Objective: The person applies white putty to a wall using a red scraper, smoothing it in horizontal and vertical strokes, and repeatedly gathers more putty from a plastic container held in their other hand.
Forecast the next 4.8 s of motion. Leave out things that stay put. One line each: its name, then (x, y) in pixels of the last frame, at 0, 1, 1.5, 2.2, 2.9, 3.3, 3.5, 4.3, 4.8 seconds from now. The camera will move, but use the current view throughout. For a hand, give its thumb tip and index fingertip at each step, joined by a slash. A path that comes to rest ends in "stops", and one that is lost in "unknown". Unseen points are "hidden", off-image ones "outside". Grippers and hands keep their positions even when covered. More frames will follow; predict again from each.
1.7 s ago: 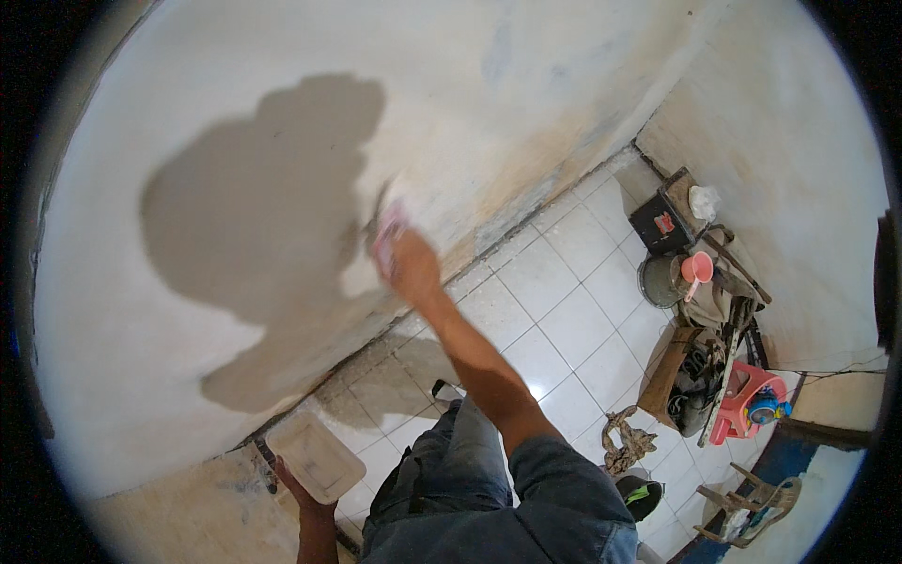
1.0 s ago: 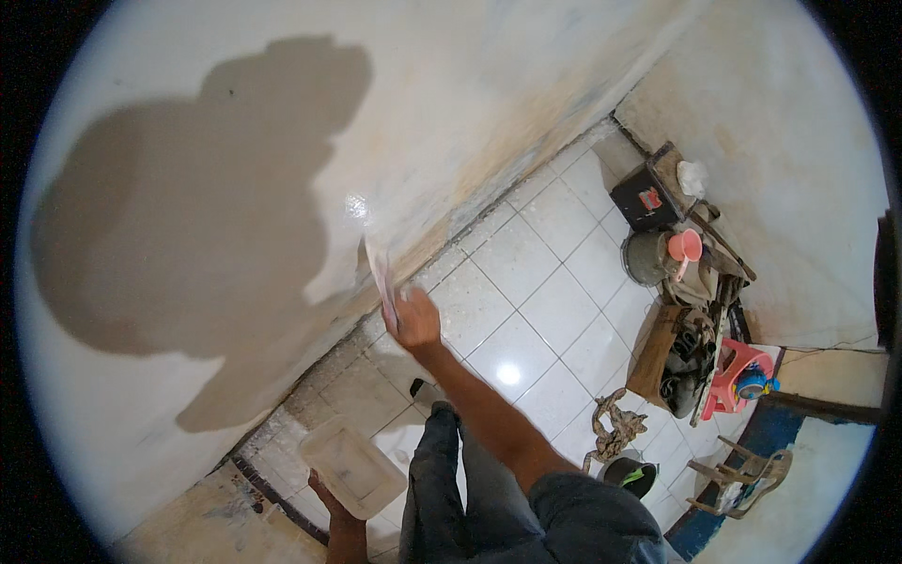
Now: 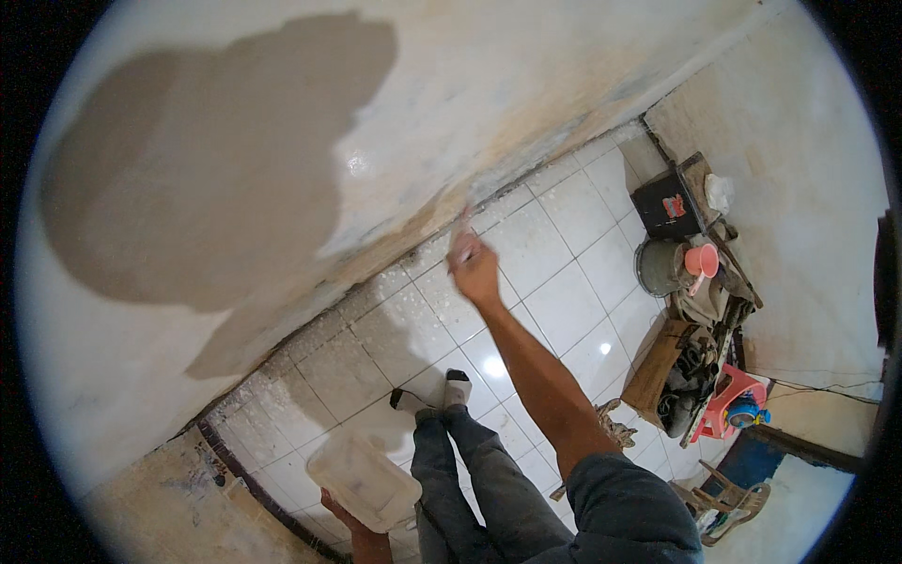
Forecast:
red putty scraper: (464, 226) (393, 234) (378, 210) (461, 144) (490, 105) (430, 232) (494, 168) (452, 216) (461, 215)
rectangular plastic putty container: (364, 481) (360, 490) (363, 488) (363, 494) (377, 486) (370, 489) (374, 488) (385, 474) (384, 470)
left hand: (321, 481)/(337, 455) (317, 494)/(333, 465) (325, 489)/(341, 462) (331, 487)/(346, 464) (337, 485)/(355, 459) (333, 486)/(349, 461) (336, 485)/(352, 461) (345, 472)/(364, 448) (345, 467)/(361, 447)
right hand: (453, 244)/(455, 249) (402, 260)/(405, 257) (366, 241)/(374, 233) (437, 179)/(449, 175) (451, 159)/(466, 143) (426, 254)/(433, 251) (458, 187)/(467, 190) (455, 234)/(461, 234) (442, 243)/(442, 243)

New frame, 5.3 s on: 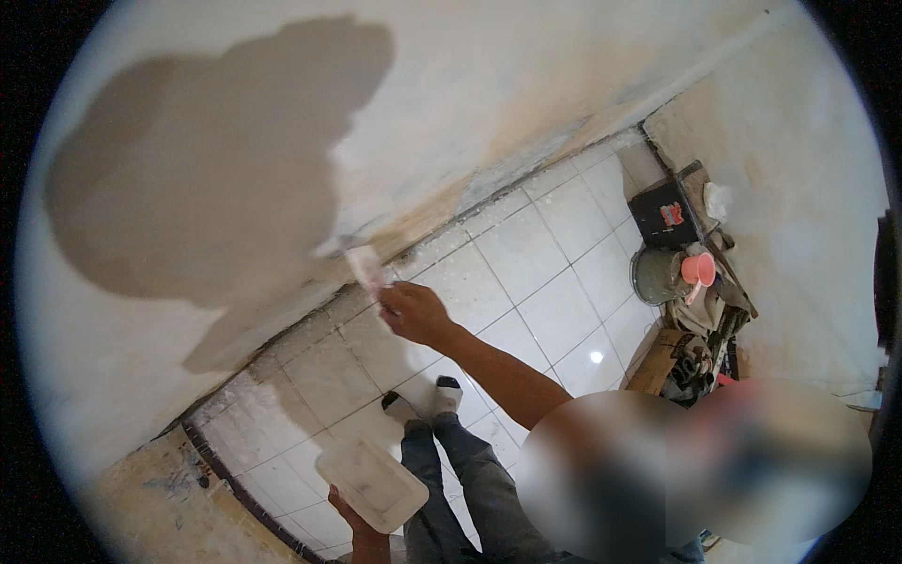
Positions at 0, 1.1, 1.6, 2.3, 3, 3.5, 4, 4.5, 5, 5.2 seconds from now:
red putty scraper: (366, 269) (683, 403) outside outside (459, 486) (384, 280) (413, 263) (374, 282) (411, 261) (389, 234)
rectangular plastic putty container: (372, 484) (348, 506) (344, 522) (407, 520) (349, 510) (321, 494) (328, 486) (325, 484) (322, 488) (316, 490)
left hand: (329, 479)/(350, 456) (259, 495)/(331, 443) (238, 529)/(344, 446) (338, 530)/(395, 460) (273, 500)/(335, 456) (277, 498)/(304, 463) (285, 491)/(303, 461) (289, 482)/(306, 459) (289, 488)/(304, 463) (286, 489)/(305, 465)
right hand: (391, 297)/(392, 289) (718, 431)/(732, 405) outside/(594, 553) outside/(579, 562) (496, 492)/(482, 461) (403, 283)/(397, 273) (415, 271)/(413, 264) (369, 290)/(361, 292) (407, 268)/(403, 262) (380, 246)/(386, 253)

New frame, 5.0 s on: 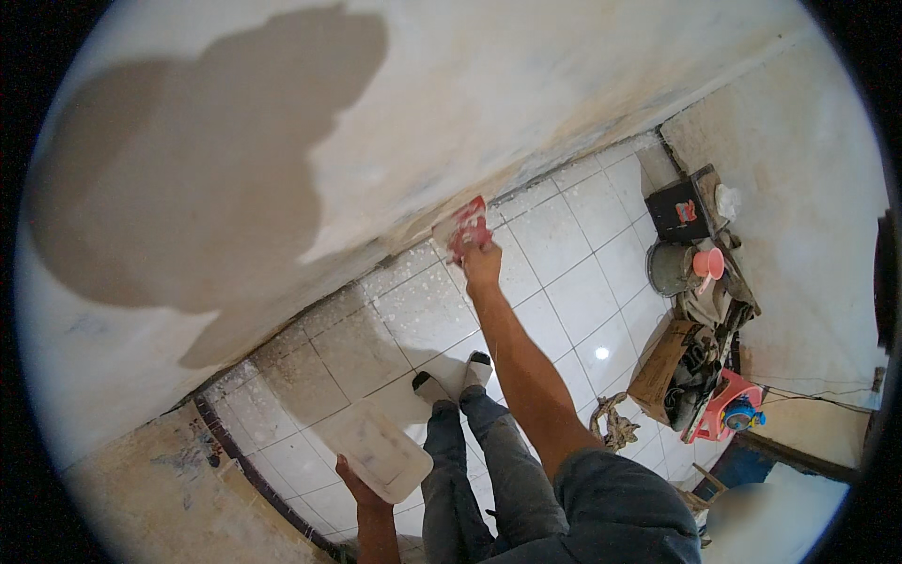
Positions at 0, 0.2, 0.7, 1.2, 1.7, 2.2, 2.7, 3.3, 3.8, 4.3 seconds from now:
red putty scraper: (464, 230) (446, 204) (513, 194) (513, 206) (444, 192) (457, 225) (449, 240) (454, 226) (428, 242) (468, 180)
rectangular plastic putty container: (375, 451) (367, 455) (366, 457) (384, 442) (408, 445) (385, 458) (370, 457) stops
left hand: (341, 452)/(355, 426) (335, 455)/(354, 429) (331, 456)/(349, 431) (353, 438)/(370, 416) (373, 445)/(387, 421) (350, 459)/(366, 438) (335, 454)/(354, 432) stops
right hand: (461, 236)/(456, 231) (439, 214)/(441, 222) (508, 206)/(509, 211) (511, 224)/(510, 230) (425, 214)/(445, 201) (453, 227)/(449, 230) (446, 241)/(443, 249) (446, 233)/(448, 238) (414, 250)/(421, 249) (418, 213)/(428, 210)

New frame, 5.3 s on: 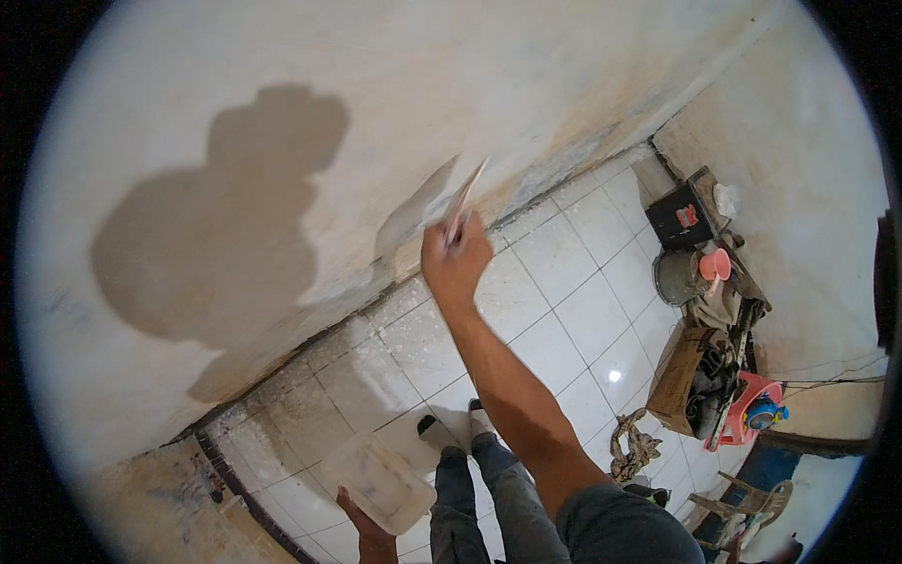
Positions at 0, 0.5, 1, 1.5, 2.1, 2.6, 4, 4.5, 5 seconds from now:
red putty scraper: (464, 202) (594, 398) (756, 521) (767, 544) (698, 555) (788, 540) (667, 487) (651, 563) (588, 479)
rectangular plastic putty container: (376, 484) (408, 475) (534, 505) outside outside (565, 548) (447, 556) outside (447, 471)
left hand: (339, 489)/(361, 455) (344, 475)/(391, 432) (438, 554)/(500, 414) outside/(519, 487) unknown
right hand: (411, 227)/(418, 223) (604, 413)/(604, 401) (805, 493)/(811, 449) (793, 521)/(824, 480) (744, 529)/(776, 484) unknown

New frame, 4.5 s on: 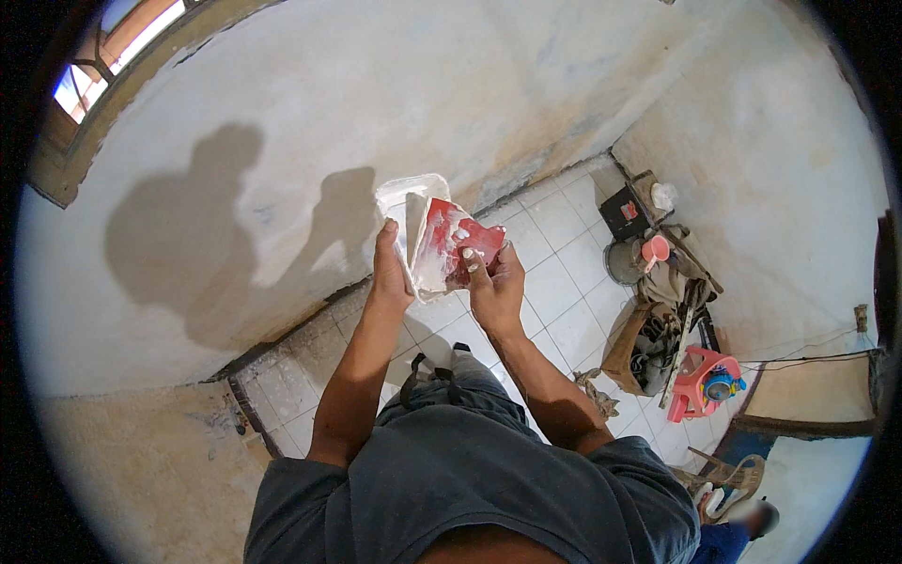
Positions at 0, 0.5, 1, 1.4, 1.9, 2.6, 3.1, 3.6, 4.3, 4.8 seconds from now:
red putty scraper: (455, 245) (461, 263) (461, 271) (460, 263) (462, 251) (445, 277) (458, 249) (447, 218) (444, 197) (458, 211)
rectangular plastic putty container: (416, 237) (416, 257) (419, 263) (418, 257) (418, 249) (423, 268) (399, 289) (379, 334) (379, 339) (394, 339)
left hand: (387, 219)/(420, 209) (395, 242)/(418, 234) (396, 245)/(422, 238) (390, 239)/(422, 228) (379, 227)/(419, 216) (397, 246)/(430, 243) (372, 283)/(396, 270) (358, 334)/(370, 323) (354, 340)/(365, 333) (372, 336)/(379, 332)
right hand: (472, 252)/(475, 242) (472, 267)/(474, 262) (470, 276)/(471, 268) (472, 268)/(473, 259) (474, 258)/(476, 253) (460, 282)/(462, 274) (467, 257)/(466, 257) (450, 219)/(447, 219) (445, 199)/(440, 202) (456, 220)/(457, 213)

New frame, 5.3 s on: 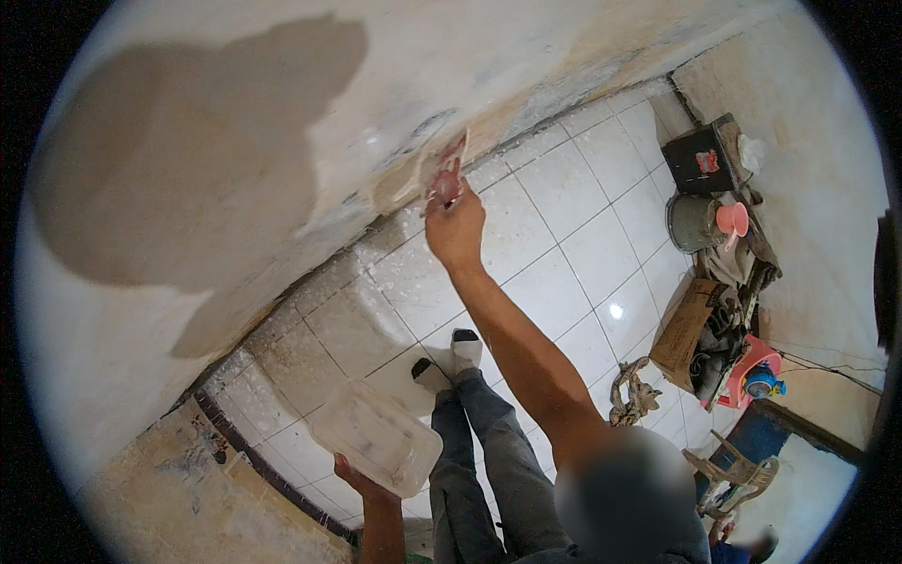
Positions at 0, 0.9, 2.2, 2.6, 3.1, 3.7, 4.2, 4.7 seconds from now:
red putty scraper: (444, 169) (476, 130) (354, 258) (432, 144) (445, 124) (508, 123) (429, 207) (340, 244)
left hand: (332, 455)/(350, 411) (337, 458)/(350, 421) (335, 457)/(347, 424) (336, 444)/(351, 413) (346, 444)/(364, 411) (348, 446)/(363, 412) (348, 448)/(364, 414) (337, 452)/(350, 419)
right hand: (435, 196)/(436, 186) (466, 160)/(468, 153) (358, 264)/(358, 255) (426, 152)/(431, 155) (426, 158)/(429, 161) (502, 128)/(505, 125) (429, 225)/(438, 224) (344, 262)/(345, 255)

